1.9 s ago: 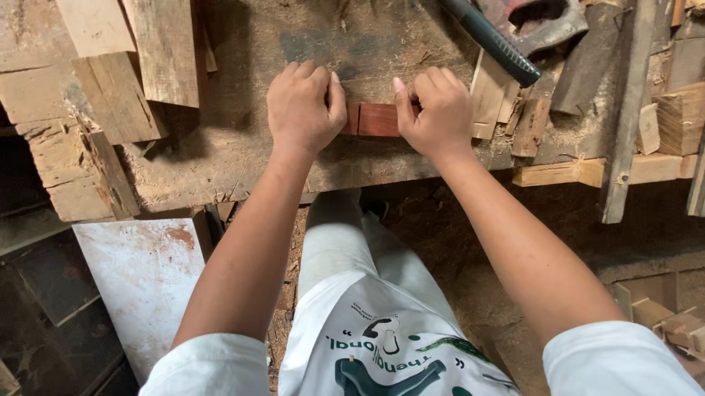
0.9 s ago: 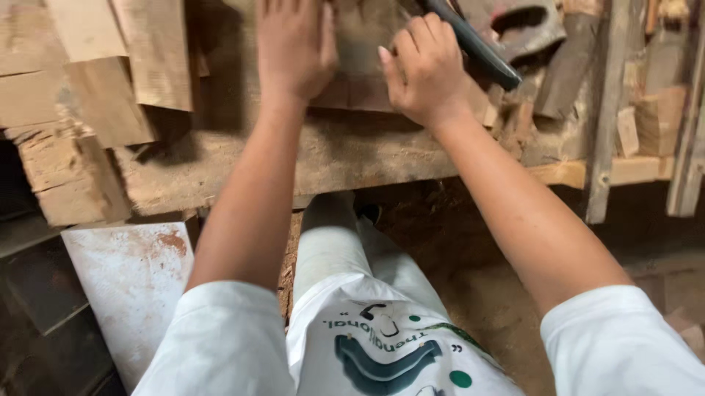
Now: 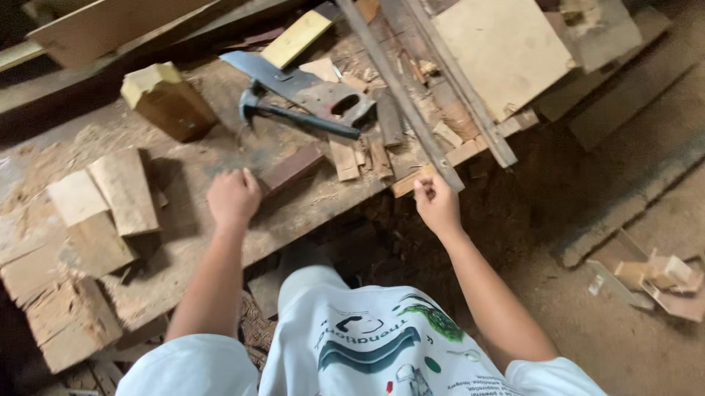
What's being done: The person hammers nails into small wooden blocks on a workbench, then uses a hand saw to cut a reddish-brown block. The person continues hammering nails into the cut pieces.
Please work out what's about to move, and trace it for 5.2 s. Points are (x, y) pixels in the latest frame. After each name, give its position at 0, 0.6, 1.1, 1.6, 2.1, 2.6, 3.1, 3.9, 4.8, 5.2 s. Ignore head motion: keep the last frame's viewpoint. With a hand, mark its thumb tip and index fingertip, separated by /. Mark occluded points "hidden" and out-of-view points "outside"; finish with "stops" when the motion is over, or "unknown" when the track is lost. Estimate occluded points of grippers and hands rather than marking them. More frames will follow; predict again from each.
hand saw: (306, 91) (297, 85) (294, 56) (277, 67) (287, 118) (288, 199) (277, 212) (254, 210) (246, 216) (266, 218)
right hand: (413, 183)/(415, 182) (323, 117)/(346, 118) (315, 92)/(331, 83) (314, 100)/(321, 93) (349, 166)/(359, 164) (368, 248)/(375, 267) (344, 245)/(355, 265) (328, 255)/(338, 282) (319, 261)/(327, 289) (331, 289)/(331, 288)

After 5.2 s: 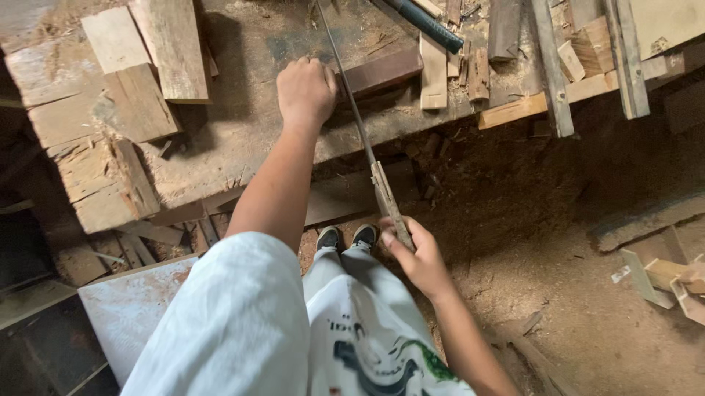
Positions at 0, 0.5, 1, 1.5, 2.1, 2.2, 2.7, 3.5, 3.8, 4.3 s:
reddish-brown wooden block: (368, 76) (371, 92) (366, 96) (374, 98) (374, 95) (375, 89) (378, 92) (376, 90) (378, 92) (372, 85)
hand saw: (360, 126) (375, 158) (362, 145) (370, 157) (366, 142) (369, 155) (368, 137) (367, 131) (380, 169) (362, 129)
left hand: (327, 69)/(317, 80) (335, 88)/(326, 95) (333, 91)/(323, 94) (337, 94)/(327, 94) (339, 93)/(328, 92) (339, 90)/(327, 91) stops
right hand: (391, 233)/(389, 232) (398, 235)/(409, 195) (394, 235)/(395, 198) (398, 234)/(399, 197) (393, 219)/(393, 182) (394, 226)/(394, 188) (395, 222)/(396, 183) (395, 224)/(398, 186) (401, 246)/(405, 212) (390, 224)/(395, 189)

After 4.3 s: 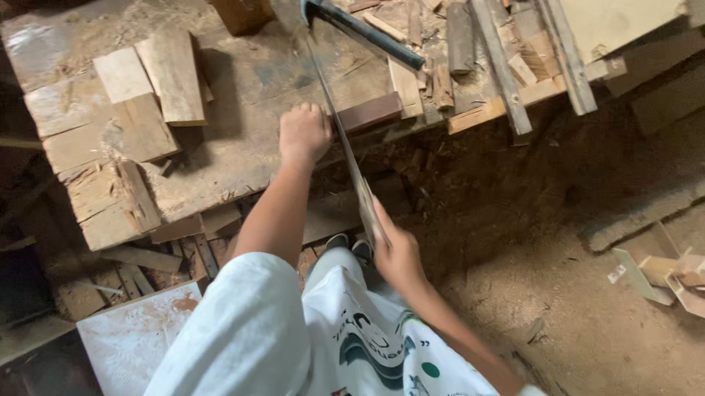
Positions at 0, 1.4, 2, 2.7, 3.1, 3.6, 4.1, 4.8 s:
hand saw: (347, 152) (327, 117) (343, 160) (338, 122) (345, 119) (345, 139) (350, 158) (348, 116)
left hand: (329, 119)/(319, 122) (326, 116)/(316, 117) (325, 112)/(316, 114) (327, 110)/(320, 112) (332, 109)/(324, 114) (329, 98)/(320, 103) (330, 100)/(322, 104) (332, 104)/(325, 107)
right hand: (378, 232)/(380, 200) (362, 210)/(364, 179) (371, 243)/(372, 206) (364, 210)/(369, 178) (371, 201)/(376, 175) (370, 196)/(371, 171) (370, 189)/(371, 168) (366, 180)/(368, 159)

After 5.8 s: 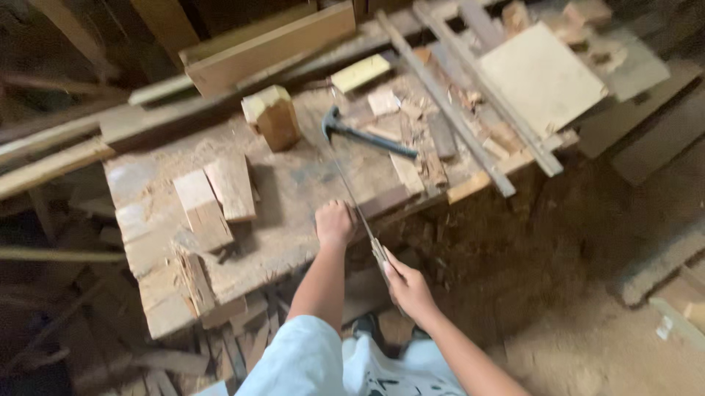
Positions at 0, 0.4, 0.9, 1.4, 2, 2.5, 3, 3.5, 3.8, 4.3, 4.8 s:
reddish-brown wooden block: (374, 206) (371, 201) (374, 193) (372, 195) (373, 196) (375, 199) (374, 197) (373, 197) (373, 193) stops
hand saw: (362, 220) (383, 246) (364, 199) (366, 212) (374, 220) (370, 214) (374, 218) (376, 223) (360, 199) (366, 210) (363, 202)
right hand: (389, 270)/(385, 253) (412, 280)/(405, 265) (396, 246)/(389, 233) (397, 248)/(389, 236) (413, 264)/(402, 253) (407, 263)/(397, 251) (411, 266)/(402, 252) (412, 273)/(403, 259) (394, 247)/(387, 237) stops

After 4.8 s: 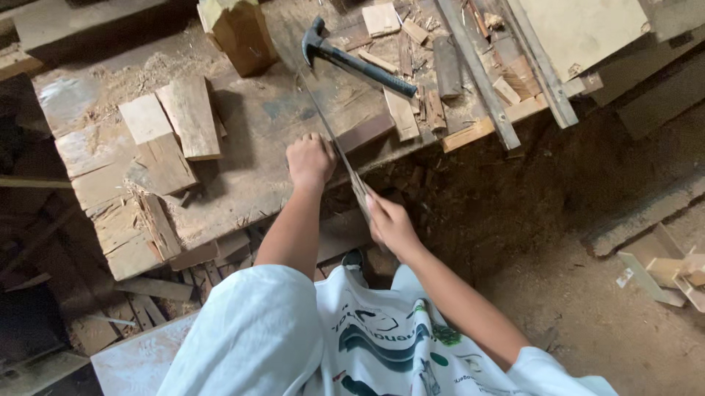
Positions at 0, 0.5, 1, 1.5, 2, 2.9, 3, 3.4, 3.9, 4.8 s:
reddish-brown wooden block: (355, 136) (355, 137) (355, 141) (353, 139) (355, 142) (355, 154) (355, 154) (357, 158) (343, 150) (352, 142)
hand saw: (342, 154) (358, 179) (339, 156) (341, 155) (345, 168) (390, 212) (390, 212) (395, 199) (439, 166) (357, 84)
left hand: (326, 143)/(319, 149) (325, 142)/(318, 147) (326, 145)/(317, 152) (328, 145)/(321, 150) (327, 143)/(320, 150) (326, 149)/(317, 151) (325, 148)/(317, 152) (326, 153)/(319, 159) (342, 178)/(322, 165) (372, 185)/(355, 176)
right hand: (372, 205)/(363, 192) (392, 230)/(383, 218) (371, 207)/(362, 196) (373, 210)/(365, 202) (385, 221)/(376, 214) (435, 248)/(417, 225) (437, 244)/(418, 223) (448, 240)/(427, 216) (467, 182)/(451, 154) (376, 112)/(375, 74)

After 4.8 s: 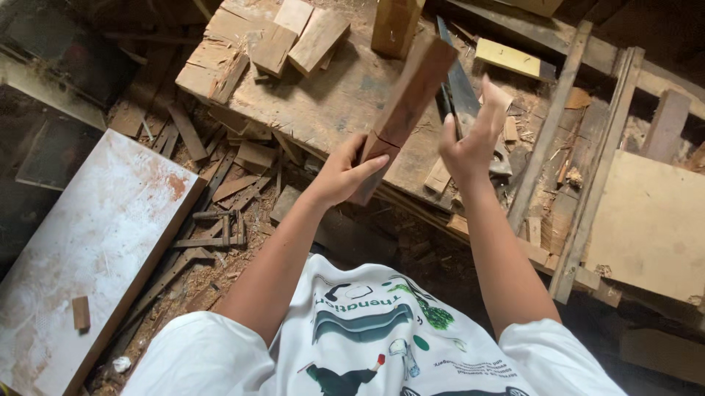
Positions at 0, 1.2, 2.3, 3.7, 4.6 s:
reddish-brown wooden block: (402, 116) (373, 118) (375, 123) (380, 125) (379, 127)
small brown wood scrap: (484, 166) (484, 166) hidden (465, 197) (467, 189)
dark grey-brown wood slat: (532, 145) (532, 145) (532, 145) (532, 145) (511, 170)
left hand: (381, 161)/(379, 144) (358, 94)/(350, 96) (358, 98)/(350, 99) (354, 132)/(361, 106) (353, 134)/(361, 107)
right hand: (449, 120)/(476, 88) (377, 139)/(392, 115) (379, 144)/(403, 117) (471, 202)/(465, 199) (483, 185)/(500, 192)

